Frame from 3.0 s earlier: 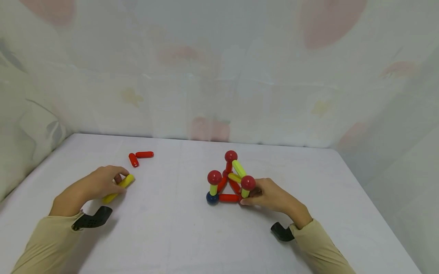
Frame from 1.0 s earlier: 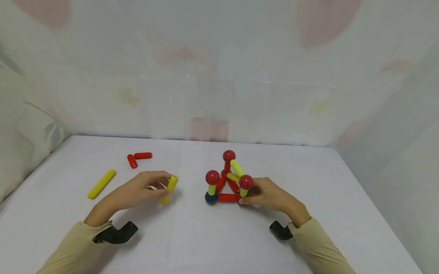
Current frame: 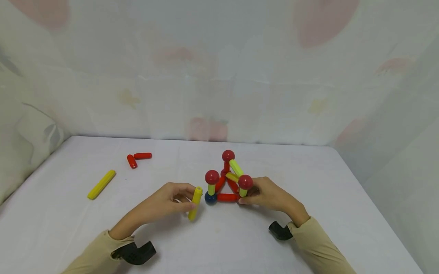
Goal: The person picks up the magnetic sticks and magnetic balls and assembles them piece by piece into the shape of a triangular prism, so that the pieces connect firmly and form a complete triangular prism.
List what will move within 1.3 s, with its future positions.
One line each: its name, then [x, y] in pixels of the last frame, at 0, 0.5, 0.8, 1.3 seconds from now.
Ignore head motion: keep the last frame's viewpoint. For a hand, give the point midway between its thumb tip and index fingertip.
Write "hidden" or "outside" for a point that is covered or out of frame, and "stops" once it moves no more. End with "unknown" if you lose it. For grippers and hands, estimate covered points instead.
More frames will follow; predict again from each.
long yellow magnetic stick: [195, 204] [209, 210] [218, 206] [227, 198]
left hand: [193, 202] [206, 207] [214, 206] [224, 199]

